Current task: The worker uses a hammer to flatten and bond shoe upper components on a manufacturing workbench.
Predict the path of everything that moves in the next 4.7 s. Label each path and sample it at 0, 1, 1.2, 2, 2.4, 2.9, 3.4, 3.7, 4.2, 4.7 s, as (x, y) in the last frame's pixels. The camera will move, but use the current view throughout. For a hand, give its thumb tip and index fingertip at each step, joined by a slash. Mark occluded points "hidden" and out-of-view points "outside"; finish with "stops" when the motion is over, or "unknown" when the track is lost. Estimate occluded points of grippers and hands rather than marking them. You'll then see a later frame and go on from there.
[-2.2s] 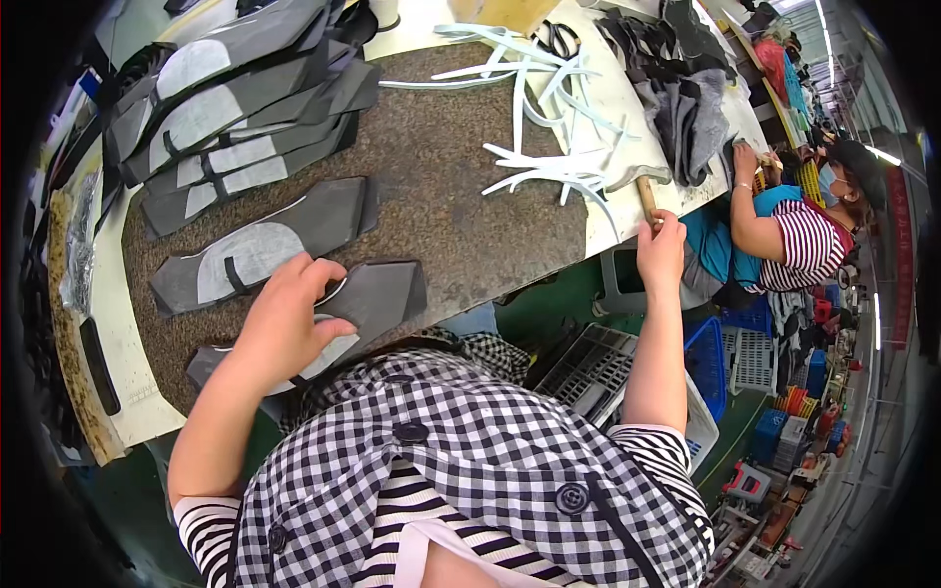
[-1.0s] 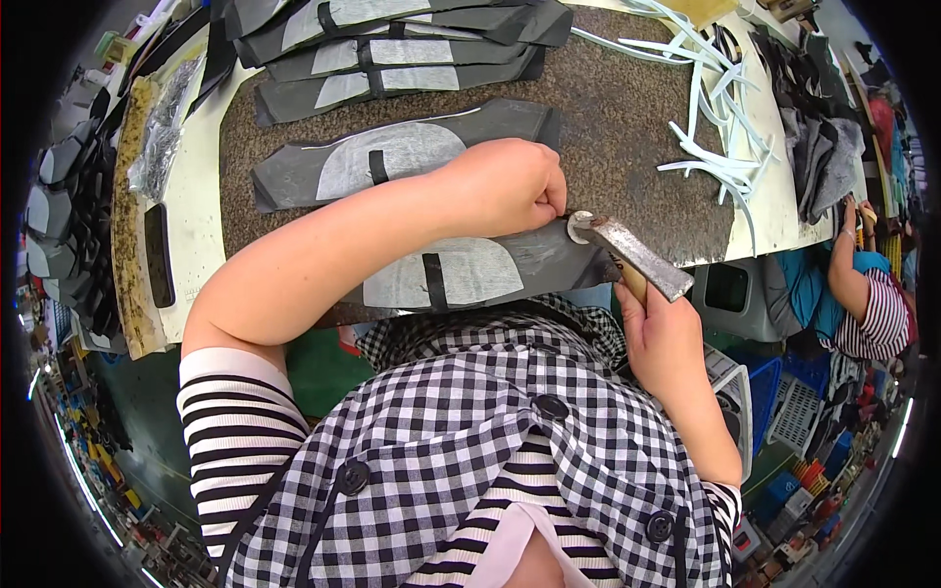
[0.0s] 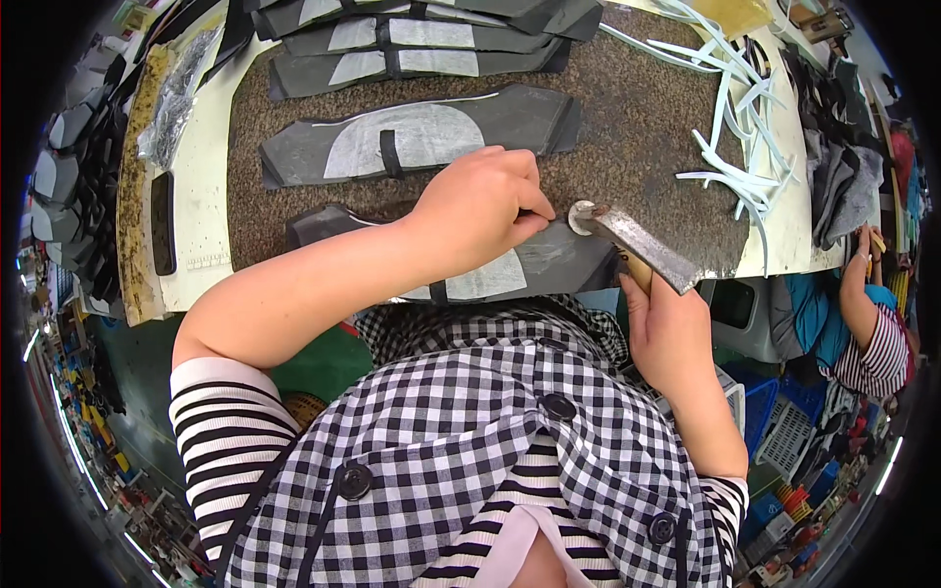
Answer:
hammer with wooden handle: (638, 265) (611, 264) (615, 262) (641, 241) (625, 241) (610, 225) (597, 242) (585, 256) (606, 235) (590, 242)
gray shoe upper piece with pale patch: (444, 276) (457, 284) (457, 287) (522, 261) (526, 255) (528, 251) (534, 254) (539, 259) (576, 241) (569, 247)
left hand: (535, 220)/(544, 207) (492, 241)/(502, 228) (469, 258)/(489, 240) (534, 218)/(531, 210) (513, 219)/(512, 209) (490, 239)/(495, 223) (485, 258)/(486, 251) (470, 274)/(477, 258) (487, 256)/(499, 233) (457, 264)/(479, 247)
right hand: (628, 284)/(641, 261) (601, 283)/(603, 263) (598, 282)/(597, 256) (632, 271)/(637, 255) (612, 268)/(613, 245) (605, 261)/(604, 235) (582, 269)/(583, 243) (578, 275)/(577, 250) (596, 259)/(603, 244) (589, 283)/(587, 262)

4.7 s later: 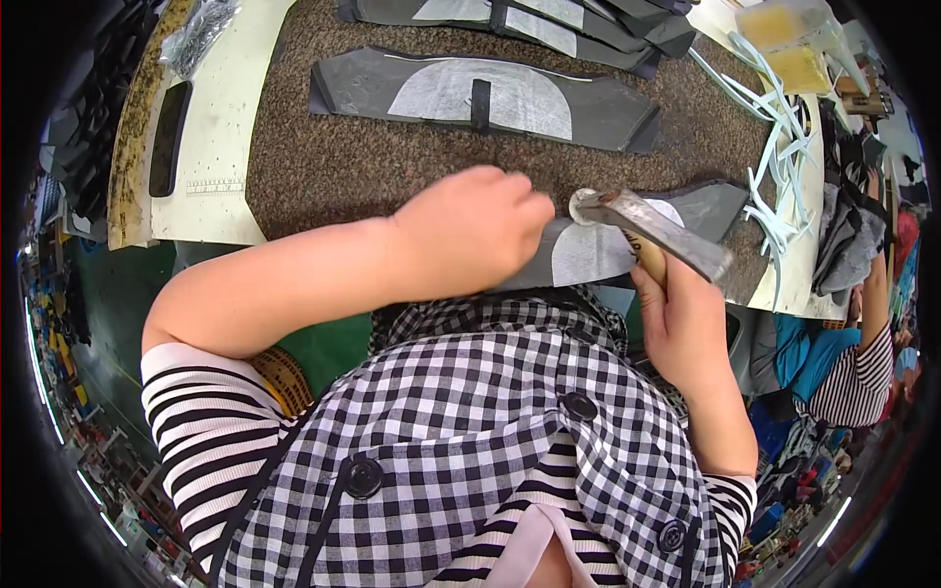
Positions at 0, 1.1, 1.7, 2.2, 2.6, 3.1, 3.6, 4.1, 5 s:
hammer with wooden handle: (647, 247) (596, 247) (593, 242) (708, 187) (749, 218) (721, 198) (700, 249) (667, 249) (669, 228)
gray shoe upper piece with pale patch: (620, 247) (615, 244) (610, 245) (622, 242) (272, 78) (183, 117) stops
gray shoe upper piece with pale patch: (481, 98) (481, 98) (481, 98) (481, 98) (481, 98) (473, 102) (478, 204) (460, 190) (464, 196)
left hand: (515, 239)/(542, 226) (481, 223)/(482, 207) (473, 256)/(493, 220) (545, 273)/(542, 230) (266, 166)/(209, 121) (583, 109)/(586, 85) (578, 215)/(576, 180) (589, 166)/(588, 167) (562, 193)/(567, 180)
right hand: (638, 285)/(641, 265) (598, 274)/(606, 249) (586, 265)/(587, 237) (682, 224)/(679, 219) (729, 241)/(722, 225) (696, 219)/(687, 219) (680, 274)/(684, 254) (660, 265)/(660, 252) (658, 258)/(667, 236)

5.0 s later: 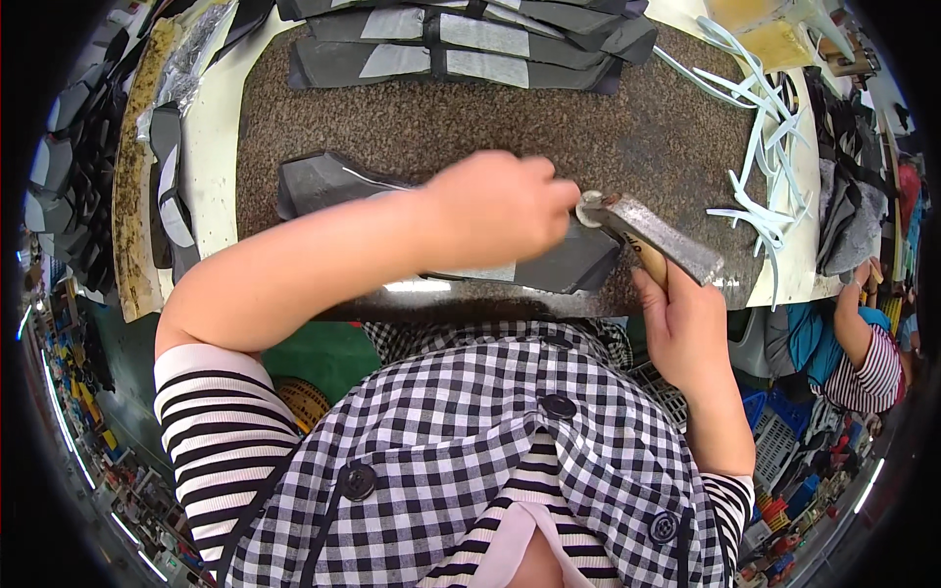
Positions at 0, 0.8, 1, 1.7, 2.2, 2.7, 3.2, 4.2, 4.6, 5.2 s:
hammer with wooden handle: (647, 250) (626, 237) (612, 248) (646, 215) (628, 245) (605, 221) (560, 244) (591, 237) (552, 260) (524, 242)
gray shoe upper piece with pale patch: (441, 243) (443, 268) (442, 277) (508, 271) (519, 261) (517, 255) (512, 265) (572, 233) (559, 238) (556, 232)
left hand: (534, 229)/(537, 215) (494, 238)/(496, 226) (479, 234)/(485, 222) (522, 222)/(509, 213) (505, 235)/(516, 212) (479, 244)/(483, 230) (437, 259)/(452, 236) (457, 254)/(476, 242) (421, 256)/(432, 241) (411, 253)/(409, 238)
right hand: (637, 283)/(646, 258) (620, 268)/(618, 249) (609, 278)/(608, 256) (631, 255)/(630, 234) (620, 264)/(622, 245) (601, 260)/(602, 238) (564, 271)/(564, 243) (585, 274)/(589, 246) (557, 288)/(561, 255) (533, 279)/(537, 241)

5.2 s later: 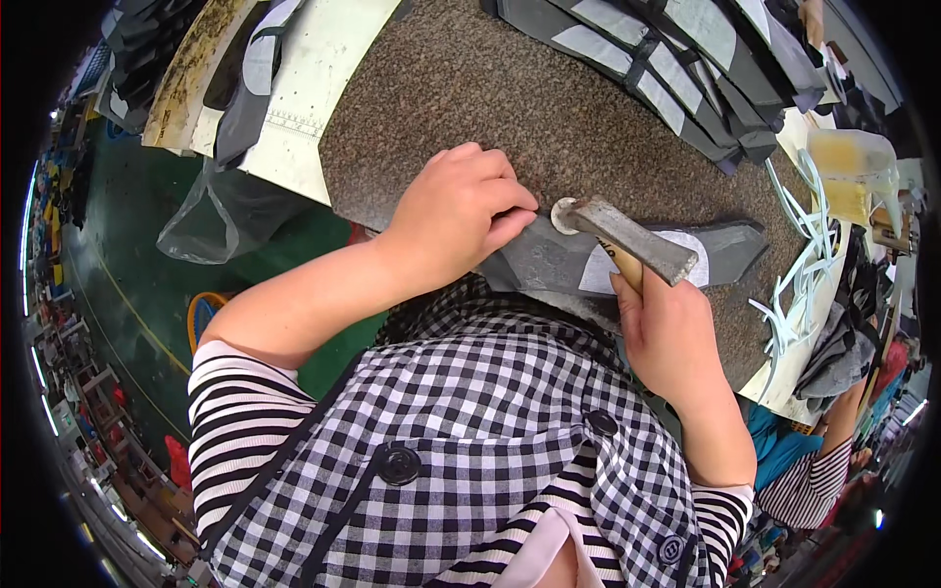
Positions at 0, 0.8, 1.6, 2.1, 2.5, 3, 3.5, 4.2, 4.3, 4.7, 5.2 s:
hammer with wooden handle: (625, 256) (617, 248) (716, 219) (723, 129) (683, 185) (720, 157) (771, 197) (700, 303) (707, 296) (693, 295) (701, 288)
gray shoe upper piece with pale patch: (644, 260) (638, 264) (268, 45) (287, 27) stops
gray shoe upper piece with pale patch: hidden hidden outside outside (501, 5) (513, 146) (480, 244) (496, 259) (495, 258) (497, 265) (511, 265)
gray shoe upper piece with pale patch: hidden hidden hidden outside (543, 2) (562, 115) (587, 89) stops
left hand: (517, 217)/(528, 202) (516, 254)/(517, 237) (359, 19)/outside (780, 83)/(792, 50) (670, 134)/(732, 66) (528, 185)/(507, 122) (603, 241)/(594, 227) (623, 239)/(630, 234) (621, 241)/(627, 236) (613, 245)/(628, 239) (597, 264)/(616, 246)
right hand: (620, 291)/(636, 260) (625, 281)/(636, 251) (694, 236)/(688, 230) (706, 131)/(691, 142) (696, 128)/(679, 136) (672, 171)/(699, 175) (747, 205)/(757, 193) (691, 321)/(704, 310) (693, 313)/(706, 307) (684, 312)/(700, 303) (686, 303)/(696, 281)

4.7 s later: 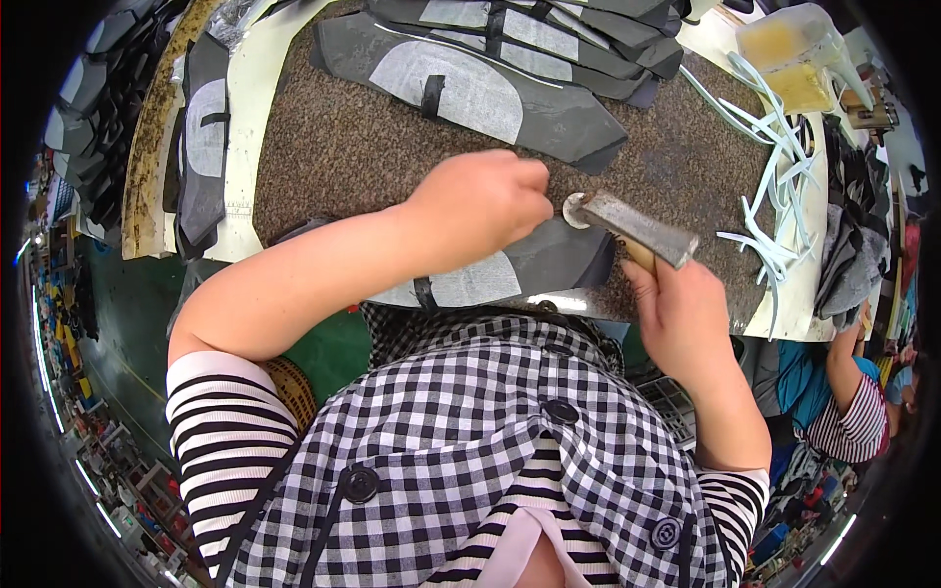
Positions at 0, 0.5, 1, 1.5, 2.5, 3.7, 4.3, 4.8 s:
hammer with wooden handle: (638, 248) (640, 238) (615, 254) (602, 264) (666, 252) (603, 261) (585, 266) (563, 257)
gray shoe upper piece with pale patch: (434, 276) (448, 273) (449, 282) (453, 297) (534, 274) (530, 275) (531, 277) (523, 280)
left hand: (533, 224)/(545, 213) (521, 248)/(536, 224) (509, 260)/(524, 236) (481, 243)/(486, 231) (538, 246)/(532, 239) (468, 259)/(487, 239) (464, 260)/(468, 253) (416, 271)/(443, 249)
right hand: (632, 270)/(649, 254) (626, 260)/(633, 233) (617, 265)/(622, 240) (598, 279)/(600, 262) (643, 269)/(647, 250) (589, 281)/(594, 263) (575, 285)/(583, 270) (566, 296)/(563, 263)

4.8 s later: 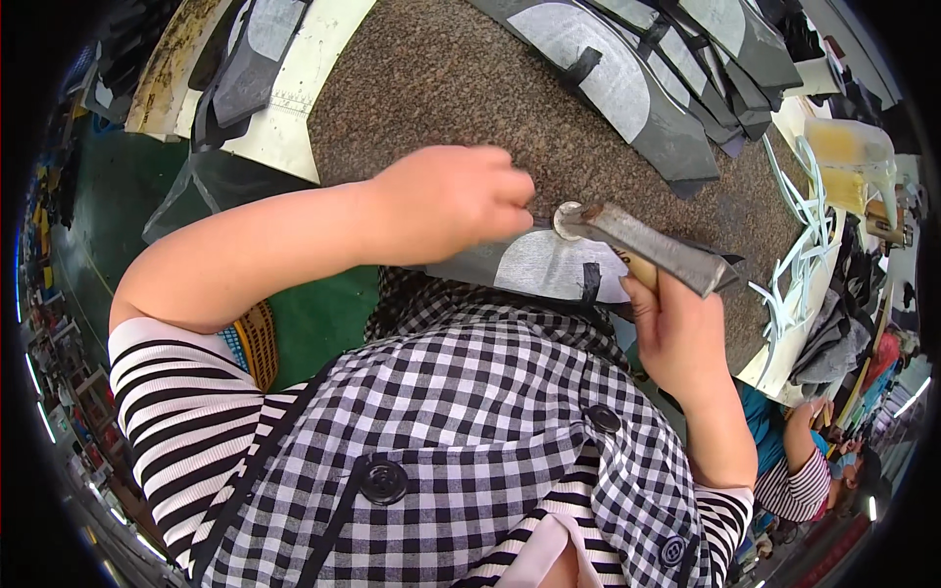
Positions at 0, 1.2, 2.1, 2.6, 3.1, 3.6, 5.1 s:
hammer with wooden handle: (641, 263) (661, 261) (636, 234) (659, 237) (684, 240) (792, 294) (736, 200)
gray shoe upper piece with pale patch: (585, 272) (645, 260) (645, 256) (643, 260) (650, 262) (503, 96) (313, 21)
left hand: (490, 231)/(527, 217) (538, 211)/(559, 207) (523, 219)/(534, 204) (524, 226)/(530, 210) (522, 197)/(514, 183) (477, 156)/(451, 62) (382, 344)/(376, 336)
right hand: (631, 300)/(641, 269) (644, 282)/(655, 262) (628, 268)/(644, 243) (629, 276)/(641, 245) (678, 265)/(684, 242) (773, 312)/(766, 287) (734, 213)/(715, 228)

